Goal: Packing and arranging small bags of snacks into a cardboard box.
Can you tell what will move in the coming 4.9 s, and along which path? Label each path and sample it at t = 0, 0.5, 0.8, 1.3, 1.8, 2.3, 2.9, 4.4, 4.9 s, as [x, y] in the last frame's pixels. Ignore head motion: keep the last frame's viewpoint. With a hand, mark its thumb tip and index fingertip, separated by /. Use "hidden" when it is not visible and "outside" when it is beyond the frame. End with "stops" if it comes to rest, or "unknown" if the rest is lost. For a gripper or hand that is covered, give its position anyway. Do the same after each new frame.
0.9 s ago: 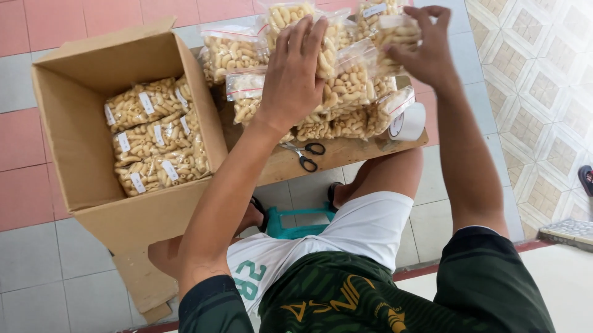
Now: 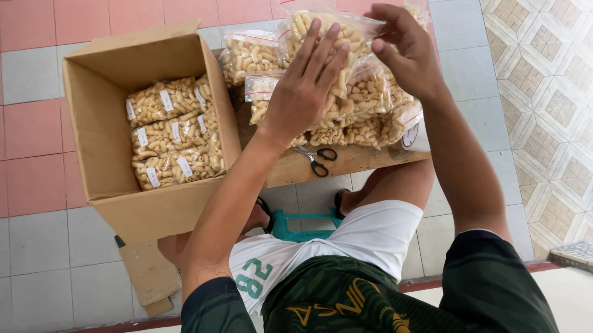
clear zip bag of puffed snacks: [357, 46] [304, 76] [263, 86] [257, 87] [252, 89] [246, 88] [222, 95] [191, 116] [139, 100]
clear zip bag of puffed snacks: [317, 44] [317, 34] [317, 28] stops
left hand: [332, 69]/[347, 42] [284, 79]/[260, 41] [240, 73]/[247, 71] [233, 80]/[239, 67] [250, 99]/[250, 79] [241, 90]/[231, 66] [215, 79]/[215, 64] [205, 128]/[183, 95] [162, 112]/[108, 97]
right hand: [372, 42]/[372, 10] [310, 40]/[307, 36] [280, 55]/[278, 55] [280, 51]/[278, 51] [262, 70]/[267, 59] [258, 62]/[260, 63] [227, 125]/[217, 88] [204, 137]/[162, 83] [163, 112]/[113, 71]

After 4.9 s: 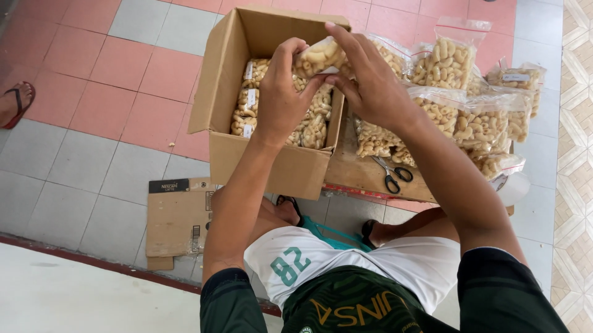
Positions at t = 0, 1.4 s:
clear zip bag of puffed snacks: [322, 59] [327, 39]
left hand: [326, 76]/[304, 47] [318, 143]/[315, 132]
right hand: [330, 77]/[329, 27] [337, 40]/[343, 7]

